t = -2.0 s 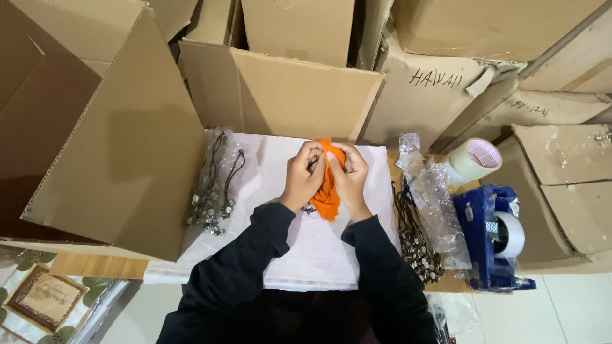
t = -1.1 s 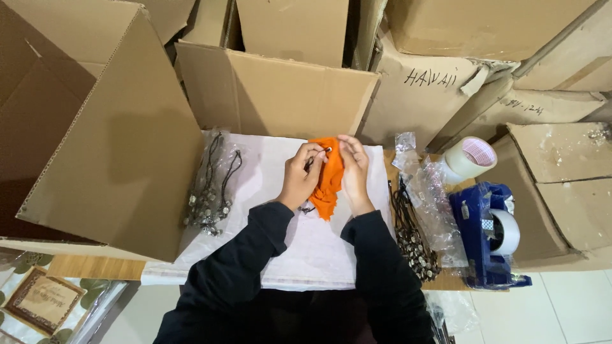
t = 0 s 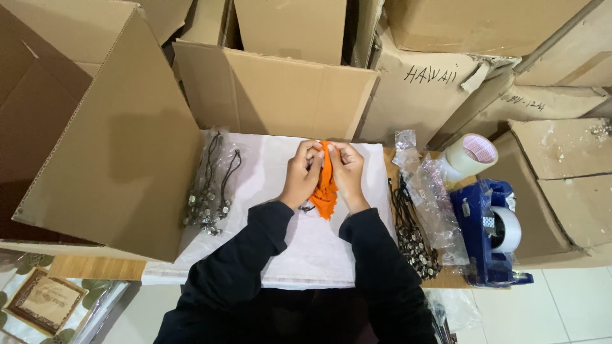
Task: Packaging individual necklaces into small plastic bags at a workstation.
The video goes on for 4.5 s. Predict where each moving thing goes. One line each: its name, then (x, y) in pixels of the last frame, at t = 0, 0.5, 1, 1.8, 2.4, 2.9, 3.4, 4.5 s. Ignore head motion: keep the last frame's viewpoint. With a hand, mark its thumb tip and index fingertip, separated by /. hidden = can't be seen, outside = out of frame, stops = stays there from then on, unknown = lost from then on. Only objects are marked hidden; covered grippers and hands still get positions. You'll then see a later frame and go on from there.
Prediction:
orange cloth: (325, 183) (329, 174) (324, 182) (322, 184) (327, 177) (328, 175) (325, 181) (334, 169)
right hand: (330, 145)/(327, 142) (345, 141)/(342, 132) (327, 148)/(324, 143) (325, 147)/(321, 142) (339, 142)/(335, 136) (343, 142)/(338, 136) (328, 148)/(327, 143) (350, 142)/(348, 132)

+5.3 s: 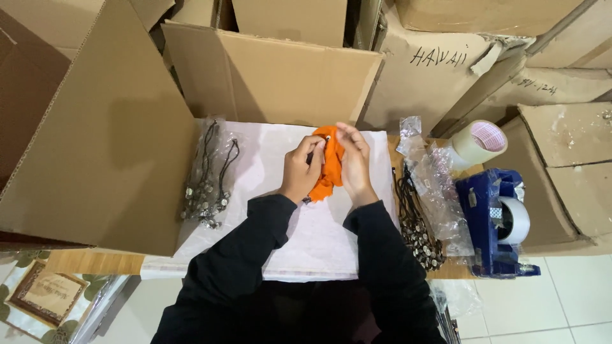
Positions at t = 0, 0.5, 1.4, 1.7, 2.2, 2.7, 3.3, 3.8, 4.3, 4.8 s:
right hand: (336, 133)/(334, 122) (336, 134)/(334, 125) (330, 136)/(326, 135) (329, 137)/(326, 137) (323, 141)/(333, 132) (327, 138)/(337, 131) (328, 139)/(335, 136) (323, 141)/(332, 135) (327, 139)/(340, 139) (326, 139)/(339, 137)

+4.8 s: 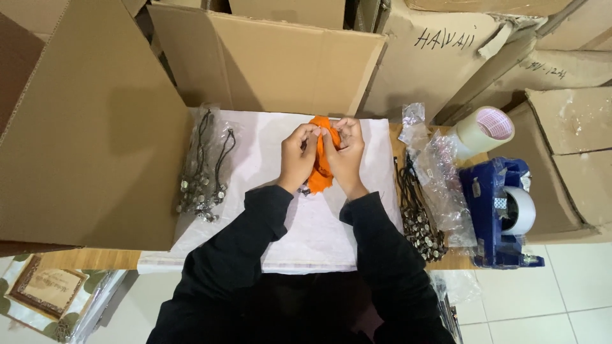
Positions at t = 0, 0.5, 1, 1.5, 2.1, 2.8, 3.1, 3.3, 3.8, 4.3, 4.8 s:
black cord necklace with metal beads: (306, 156) (307, 157) (306, 157) (303, 177) (306, 174) stops
right hand: (325, 129)/(338, 126) (331, 127)/(341, 127) (327, 129)/(333, 122) (327, 132)/(332, 125) (329, 127)/(341, 131) (326, 128)/(339, 135) (326, 129)/(337, 134) (327, 129)/(333, 130) (327, 130)/(339, 135) (323, 133)/(327, 133) (326, 131)/(336, 129)

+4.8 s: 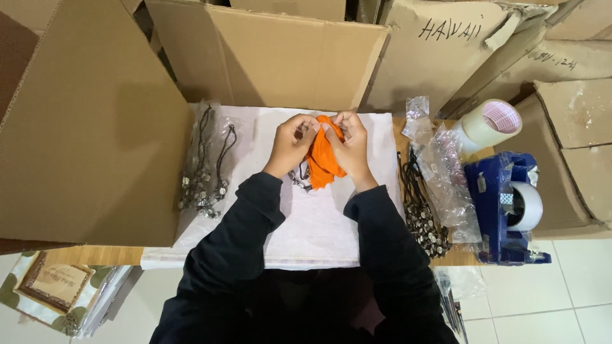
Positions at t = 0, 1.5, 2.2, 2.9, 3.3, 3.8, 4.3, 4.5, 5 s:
left hand: (315, 128)/(320, 124) (320, 125)/(324, 123) (317, 123)/(320, 121) (316, 126)/(321, 126) (315, 125)/(319, 124) (312, 121)/(316, 121) (311, 119)/(314, 112) (314, 122)/(313, 112) (318, 129)/(327, 115)
right hand: (328, 125)/(338, 124) (331, 120)/(336, 115) (325, 122)/(328, 119) (326, 120)/(323, 118) (325, 123)/(320, 120) (319, 127)/(314, 125) (333, 117)/(329, 113) (323, 121)/(323, 114) (324, 123)/(330, 112)

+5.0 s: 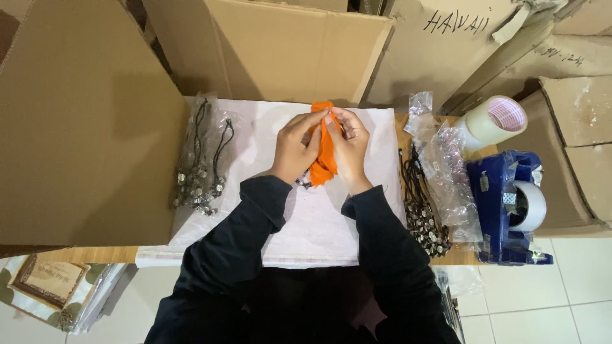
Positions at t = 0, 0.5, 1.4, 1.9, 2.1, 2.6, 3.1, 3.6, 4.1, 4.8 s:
right hand: (324, 119)/(330, 107) (333, 118)/(341, 111) (330, 118)/(320, 127) (329, 118)/(320, 122) (324, 119)/(315, 122) (328, 117)/(327, 115) (325, 120)/(329, 116) (328, 119)/(331, 113) (321, 122)/(323, 117) (320, 119)/(313, 122)

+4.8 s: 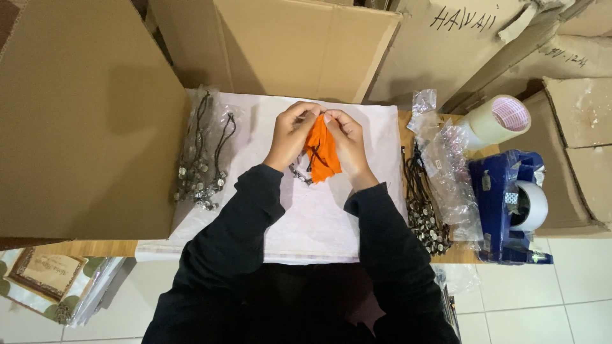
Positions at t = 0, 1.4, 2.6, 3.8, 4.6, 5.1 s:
left hand: (320, 112)/(326, 111) (317, 114)/(325, 104) (307, 105)/(313, 102) (318, 112)/(323, 110) (305, 100)/(309, 98) (308, 102)/(311, 99)
right hand: (324, 115)/(316, 118) (328, 114)/(317, 114) (318, 121)/(310, 126) (326, 117)/(320, 128) (315, 123)/(312, 140) (306, 133)/(302, 135)

